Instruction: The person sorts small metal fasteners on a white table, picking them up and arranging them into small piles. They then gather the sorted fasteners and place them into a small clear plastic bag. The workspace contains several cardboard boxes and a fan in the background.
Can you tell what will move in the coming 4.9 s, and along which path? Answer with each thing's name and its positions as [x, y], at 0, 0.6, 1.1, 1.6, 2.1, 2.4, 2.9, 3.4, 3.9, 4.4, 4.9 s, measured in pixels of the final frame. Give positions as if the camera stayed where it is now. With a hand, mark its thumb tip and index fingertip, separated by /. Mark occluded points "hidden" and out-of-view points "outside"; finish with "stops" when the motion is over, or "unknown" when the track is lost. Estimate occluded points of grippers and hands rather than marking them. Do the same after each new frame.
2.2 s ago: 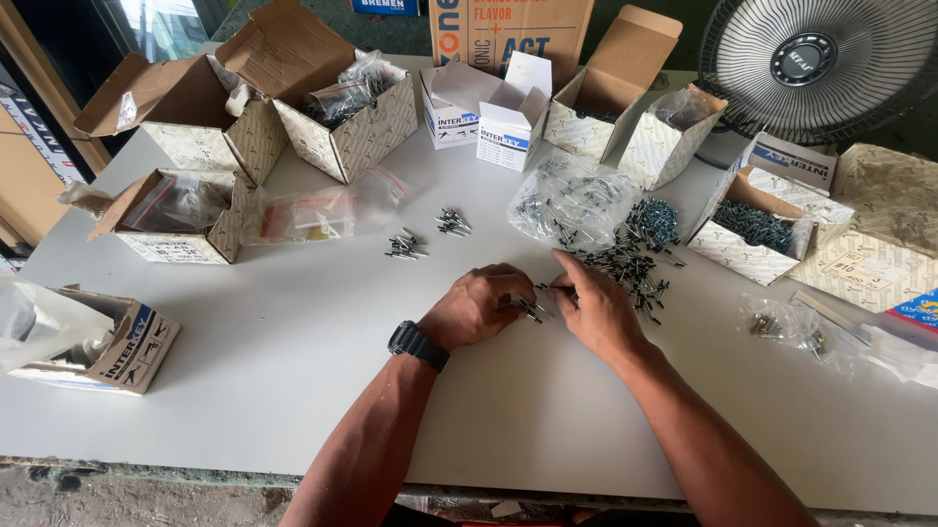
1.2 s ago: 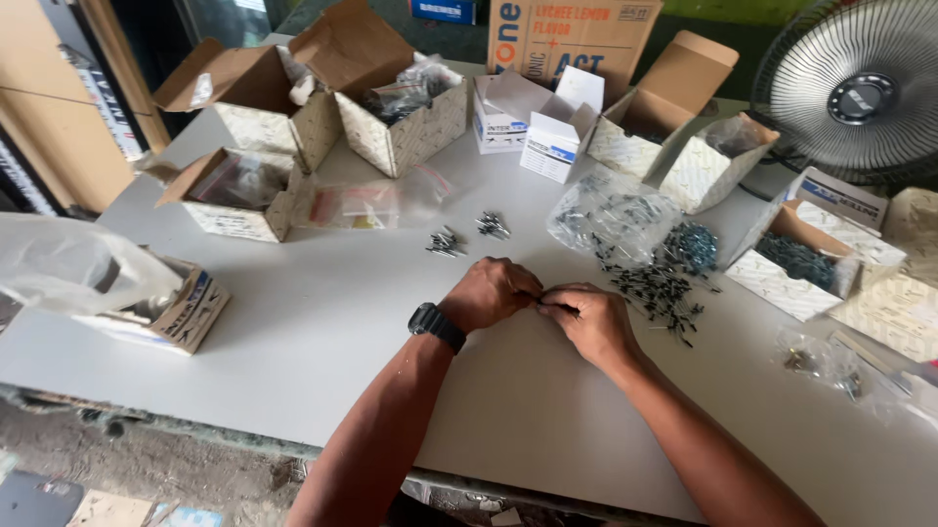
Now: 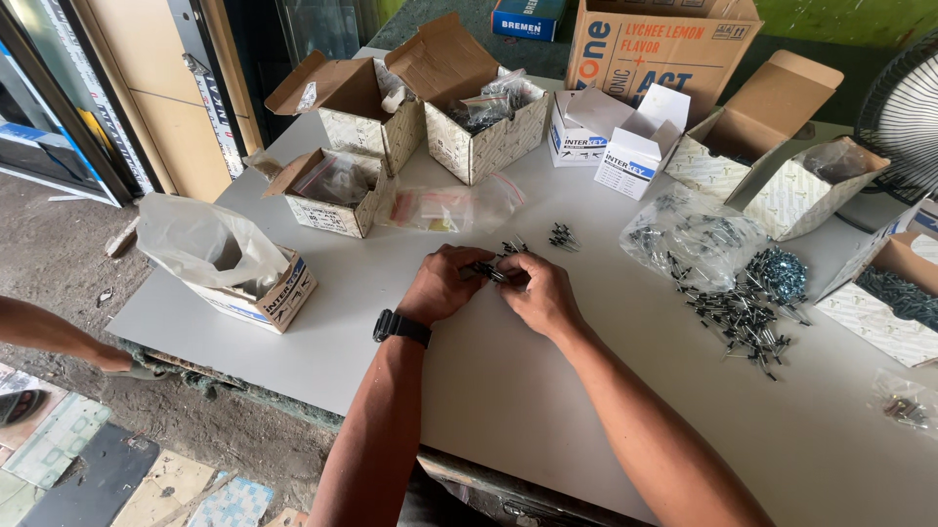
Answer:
left hand: [481, 278]/[491, 257] [575, 342]/[581, 339] [652, 342]/[664, 334] [650, 342]/[666, 320] [649, 342]/[674, 312] [661, 356]/[679, 312] [665, 358]/[678, 325] [666, 365]/[675, 331] [666, 366]/[680, 331] [663, 361]/[670, 336] [650, 353]/[646, 346]
right hand: [496, 286]/[499, 269] [602, 363]/[595, 339] [706, 358]/[746, 310] [698, 355]/[745, 312] [675, 376]/[692, 322] [657, 392]/[668, 330] [673, 374]/[703, 328] [681, 364]/[685, 346] [687, 362]/[682, 355] [688, 352]/[677, 328] [682, 353]/[690, 349]

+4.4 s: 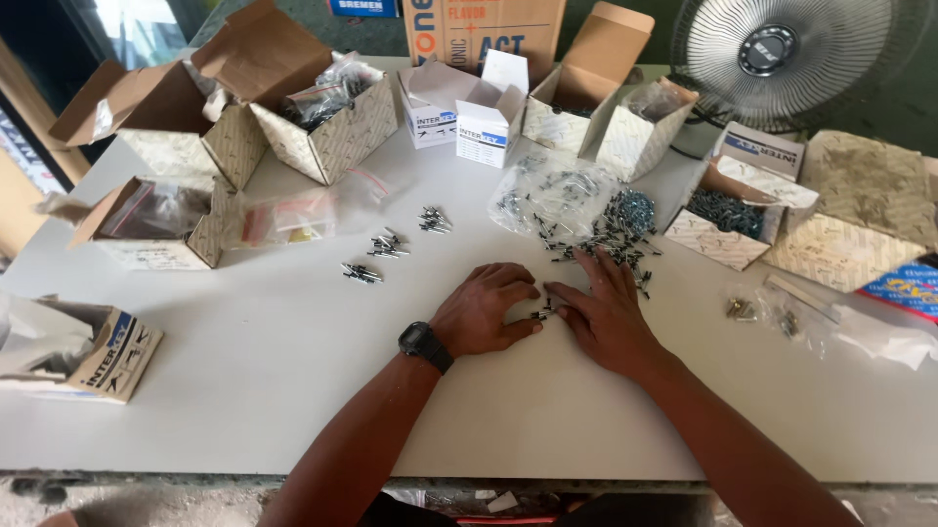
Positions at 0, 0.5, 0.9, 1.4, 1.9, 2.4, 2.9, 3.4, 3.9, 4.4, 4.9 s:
small bunch of black-and-silver rivets: [541, 312] [538, 312] [522, 312] [527, 310] [522, 315] [529, 312] [529, 317] [520, 307] stops
left hand: [538, 321]/[541, 296] [529, 315]/[525, 309] [524, 314]/[522, 309] [524, 315]/[522, 306] [527, 321]/[523, 312] [528, 321]/[525, 307] [530, 330]/[532, 306] [527, 318]/[522, 302] [514, 311]/[522, 291] stops
right hand: [561, 306]/[548, 286] [560, 307]/[566, 301] [555, 291]/[563, 286] [555, 316]/[553, 301] [563, 301]/[566, 300] [551, 307]/[547, 307] [548, 320]/[542, 313] [527, 313]/[528, 310] [572, 278]/[562, 269] [599, 287]/[590, 270] [591, 281]/[583, 266]

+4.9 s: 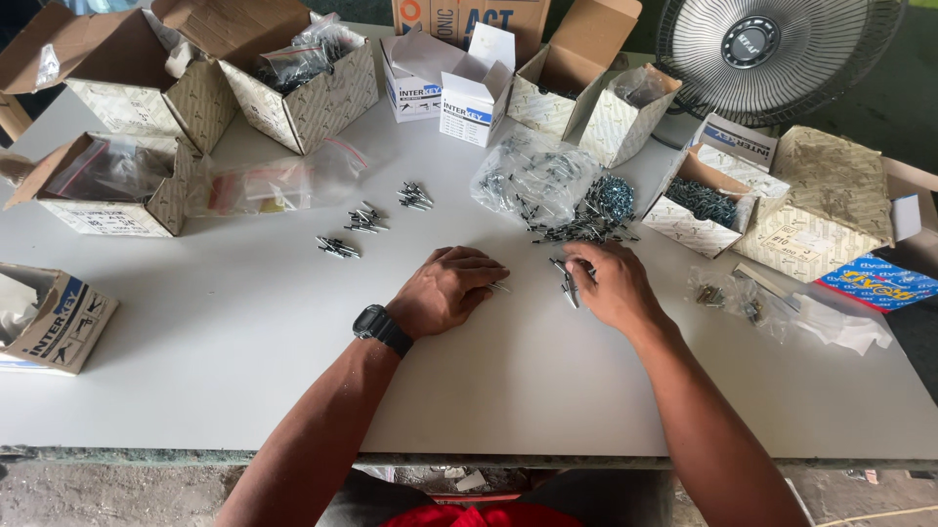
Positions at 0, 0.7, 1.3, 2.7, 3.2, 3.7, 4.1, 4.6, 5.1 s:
small bunch of black-and-silver rivets: [497, 284] [494, 283] [496, 287] [501, 295] [500, 298] [491, 292] [492, 291] [494, 292] [472, 291]
left hand: [489, 291]/[506, 274] [490, 291]/[496, 275] [491, 290]/[498, 281] [493, 292]/[496, 282] [485, 302]/[489, 282] [491, 311]/[492, 284] [489, 302]/[492, 287] [486, 298]/[487, 290] [465, 295]/[470, 294]
right hand: [572, 264]/[564, 249] [555, 290]/[544, 267] [531, 304]/[516, 272] [545, 323]/[530, 290] [527, 309]/[516, 290] [507, 303]/[495, 275] [501, 302]/[500, 284] [499, 308]/[494, 285] [477, 303]/[474, 287]

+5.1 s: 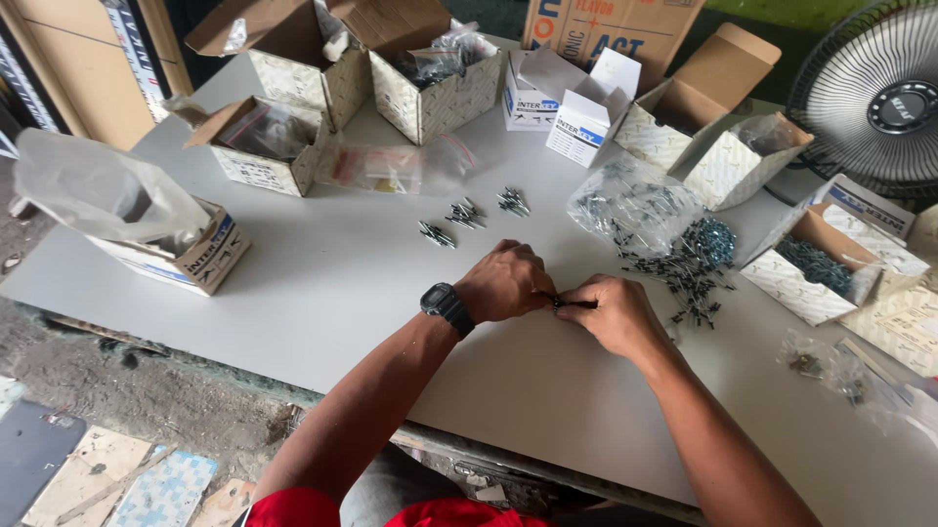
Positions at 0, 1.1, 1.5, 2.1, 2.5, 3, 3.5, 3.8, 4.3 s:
small bunch of black-and-silver rivets: [555, 300] [406, 255] stops
left hand: [548, 303]/[553, 302] [375, 260]/[402, 230] [364, 243]/[384, 220] [557, 370]/[566, 355] [608, 360]/[614, 349] [605, 349]/[609, 317] [599, 349]/[600, 308] stops
right hand: [560, 313]/[559, 297] [425, 274]/[421, 248] [437, 252]/[431, 248] [571, 309]/[565, 303] [623, 324]/[607, 303] [621, 324]/[620, 283] [615, 320]/[604, 314] stops

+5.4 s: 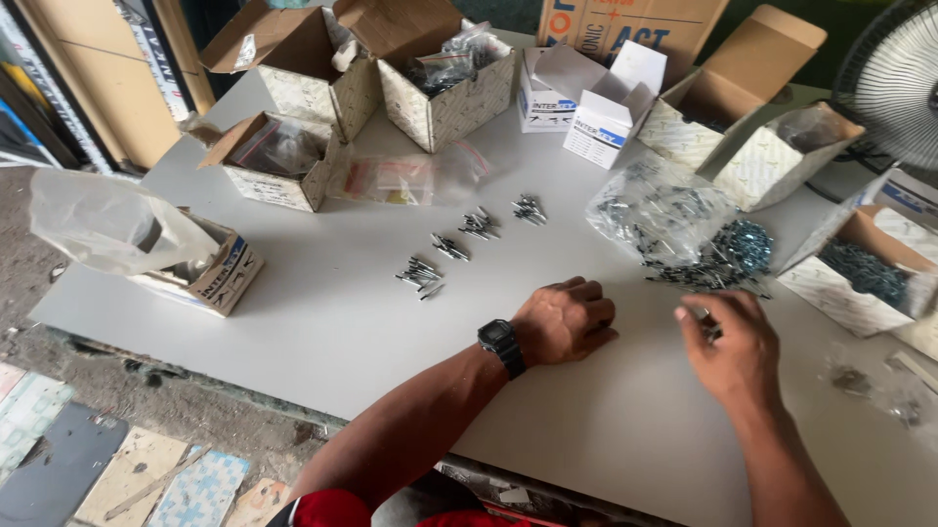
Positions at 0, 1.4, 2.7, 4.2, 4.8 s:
small bunch of black-and-silver rivets: [708, 325] [645, 332] [619, 325] stops
left hand: [613, 334]/[601, 324] [616, 331]/[624, 319] [608, 324]/[612, 310] stops
right hand: [686, 309]/[688, 299] [650, 351]/[648, 322] [633, 367]/[630, 354] [720, 339]/[710, 328] [696, 360]/[696, 354]

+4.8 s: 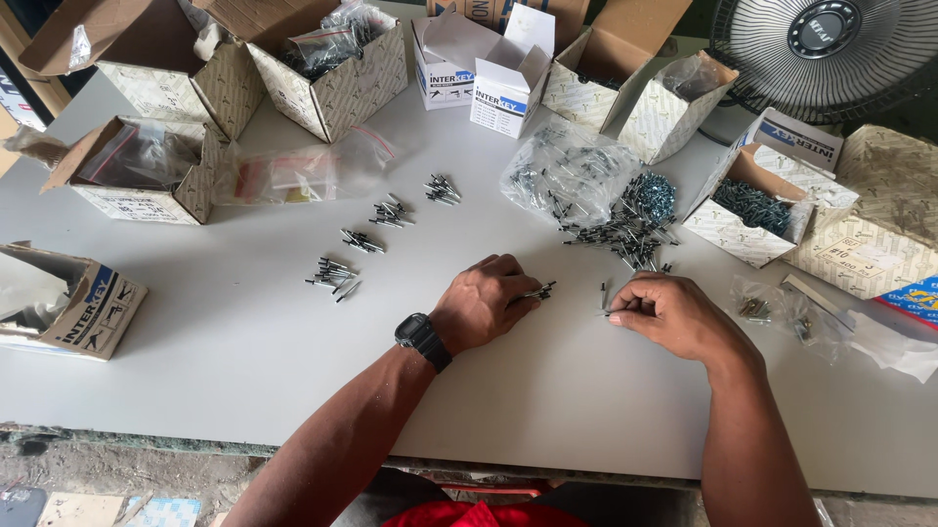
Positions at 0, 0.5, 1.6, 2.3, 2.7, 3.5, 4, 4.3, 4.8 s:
left hand: [535, 300]/[538, 287] [534, 302]/[537, 289] [530, 298]/[537, 293] [532, 303]/[539, 288] [531, 304]/[536, 290] [535, 299]/[536, 291] [532, 310]/[539, 291] [526, 307]/[536, 291] [515, 304]/[532, 289]
right hand: [619, 320]/[619, 313] [624, 325]/[625, 321] [555, 312]/[552, 306] [578, 307]/[573, 300] [621, 325]/[606, 305] [541, 338]/[540, 336] [571, 292]/[559, 282] [555, 286]/[547, 279] [550, 292]/[550, 278]

